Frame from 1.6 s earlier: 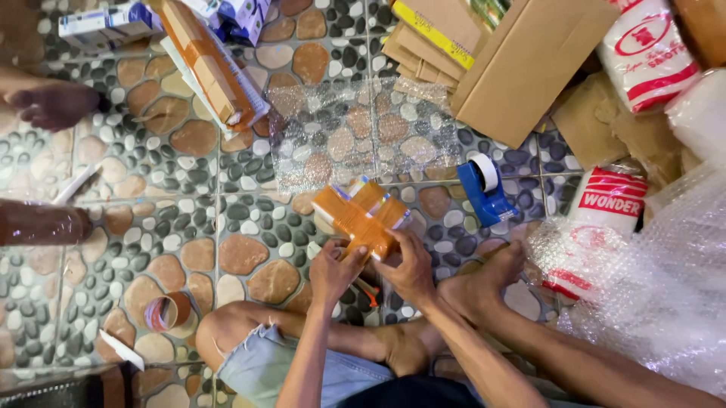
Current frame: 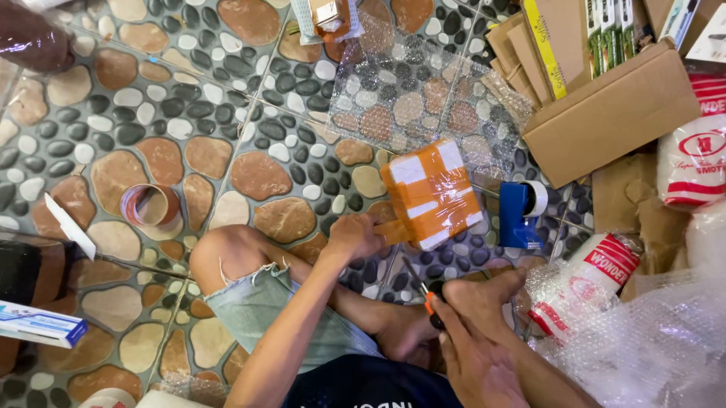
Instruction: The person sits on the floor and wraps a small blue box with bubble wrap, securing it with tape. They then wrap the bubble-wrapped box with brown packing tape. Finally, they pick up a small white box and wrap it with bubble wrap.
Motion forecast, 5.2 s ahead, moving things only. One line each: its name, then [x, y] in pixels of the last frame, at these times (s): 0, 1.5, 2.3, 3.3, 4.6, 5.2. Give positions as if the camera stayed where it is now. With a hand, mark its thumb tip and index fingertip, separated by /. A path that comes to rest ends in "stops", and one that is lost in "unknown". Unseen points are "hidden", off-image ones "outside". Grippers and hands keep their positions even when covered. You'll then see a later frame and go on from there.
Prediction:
small blue box wrapped in brown tape: [432, 195] [428, 225] [425, 224] [438, 225] [462, 219] [415, 199]
brown packing tape roll: [365, 235] [362, 247] [352, 221] [392, 287] [484, 238] [428, 254]
black and orange utility knife: [431, 301] [367, 282] stops
left hand: [381, 239]/[378, 226] [371, 260]/[370, 235] [389, 211]/[376, 206] [393, 235]/[386, 265] [495, 267]/[483, 210] [410, 262]/[436, 233]
right hand: [440, 336]/[434, 293] [472, 193]/[475, 189] [462, 220]/[460, 232] [434, 244]/[445, 210] [465, 250]/[468, 241] [407, 289]/[413, 261]

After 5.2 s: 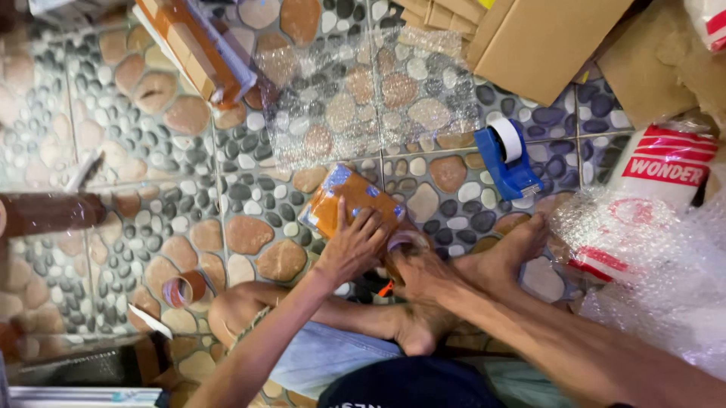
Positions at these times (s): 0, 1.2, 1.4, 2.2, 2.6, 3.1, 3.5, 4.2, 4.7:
small blue box wrapped in brown tape: [354, 207] [349, 211] [345, 211] [341, 223] [347, 205] [333, 227] [331, 230] [313, 214] [325, 225]
brown packing tape roll: [406, 248] hidden hidden [427, 222] [403, 231] [381, 276] [415, 214] [409, 237] [403, 256]
left hand: [377, 268]/[385, 233] [363, 252]/[311, 225] [363, 249]/[311, 226] [367, 246]/[350, 204] [353, 237]/[364, 200] [369, 284]/[366, 241] [372, 274]/[370, 246] [364, 213]/[308, 181] [365, 248]/[356, 210]
right hand: [392, 291]/[394, 260] [355, 260]/[372, 266] [354, 262]/[372, 265] [402, 248]/[419, 231] [368, 244]/[391, 235] [365, 293]/[378, 278] [397, 234]/[400, 215] [356, 255]/[367, 241] [374, 280]/[389, 260]

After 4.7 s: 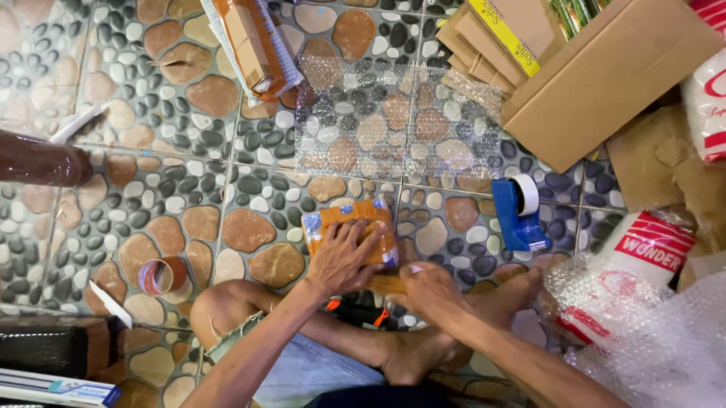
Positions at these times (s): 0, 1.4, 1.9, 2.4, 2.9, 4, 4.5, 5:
small blue box wrapped in brown tape: [349, 235] [353, 231] [362, 207] [353, 214] [348, 210] [349, 214] [350, 210] [354, 224]
brown packing tape roll: [417, 279] [425, 245] [416, 229] [408, 255] [413, 237] [442, 182] [408, 139] [408, 139]
black and orange utility knife: [356, 313] [356, 313] [356, 313] [356, 313] [356, 313] [418, 266] [425, 287] [425, 287]
left hand: [385, 265]/[384, 225] [382, 284]/[386, 242] [375, 260]/[389, 250] [375, 261]/[375, 240] [409, 239]/[419, 219] [431, 191]/[422, 172] [359, 206]/[321, 179] [333, 228]/[311, 214]
right hand: [385, 299]/[401, 281] [414, 267]/[414, 244] [412, 232]/[406, 243] [399, 284]/[401, 260] [408, 274]/[419, 266] [409, 266]/[420, 259] [351, 264]/[380, 227] [362, 256]/[381, 234]

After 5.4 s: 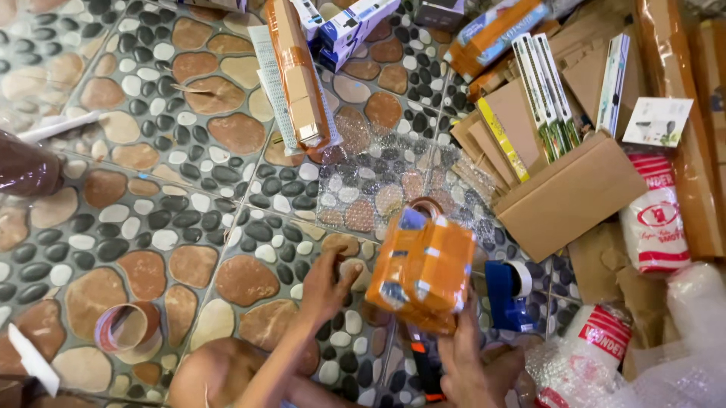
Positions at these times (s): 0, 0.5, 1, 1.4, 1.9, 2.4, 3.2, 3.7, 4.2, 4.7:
small blue box wrapped in brown tape: [422, 270] [430, 58] [430, 58] [430, 58] [430, 58] hidden hidden hidden hidden hidden
brown packing tape roll: [425, 209] [425, 209] [432, 275] [497, 269] [470, 218] stops
black and orange utility knife: [423, 365] [423, 365] [423, 365] [423, 365] [430, 374] [459, 295] [477, 291] stops
small bubble wrap sheet: [406, 187] [406, 187] [407, 230] [381, 250] [329, 240] [330, 236] [345, 261] [341, 252] [345, 277] [346, 277]
long taped cardboard package: [298, 74] [298, 74] [298, 74] [298, 74] [298, 74] [298, 74] [298, 74] [288, 69] [314, 152] [351, 142]
printed paper sheet: [273, 85] [273, 85] [273, 85] [273, 85] [273, 85] [273, 85] [273, 85] [267, 84] [299, 174] [340, 166]
left hand: [353, 266]/[348, 249] [343, 257]/[334, 239] [350, 264]/[341, 244] [310, 282]/[298, 276] [260, 293]/[245, 283] [329, 295]/[309, 263] [325, 266]/[312, 259] [277, 238]/[280, 242] [281, 248]/[263, 244] [269, 238]/[245, 237]
right hand: [469, 292]/[453, 276] [419, 141]/[422, 134] [431, 286]/[432, 274] [507, 283]/[515, 270] [417, 335]/[424, 317] [459, 317]/[474, 291] [348, 217]/[366, 196] [259, 67]/[279, 53] [293, 163]/[301, 127] [353, 159]/[357, 123]

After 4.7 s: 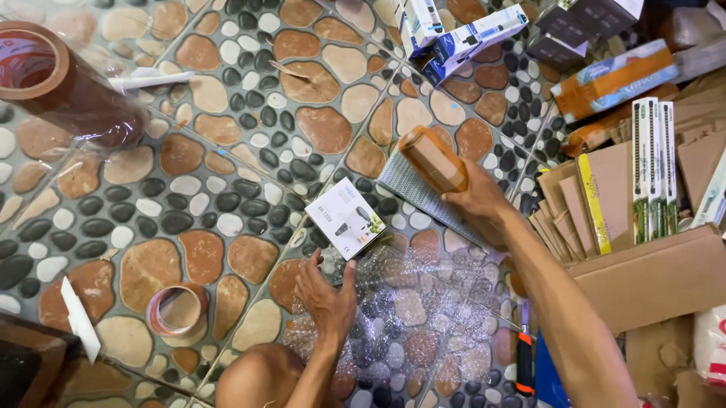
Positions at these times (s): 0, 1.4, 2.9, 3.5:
long taped cardboard package: [448, 179] [655, 281] [475, 184] [472, 201]
printed paper sheet: [422, 195] outside [409, 329] [402, 323]
small white product box: [346, 219] outside [400, 324] [393, 329]
left hand: [349, 265]/[319, 254] outside/[425, 390] [403, 323]/[379, 285] [397, 326]/[376, 289]
right hand: [446, 197]/[457, 159] outside [479, 231]/[501, 198] [470, 343]/[478, 335]

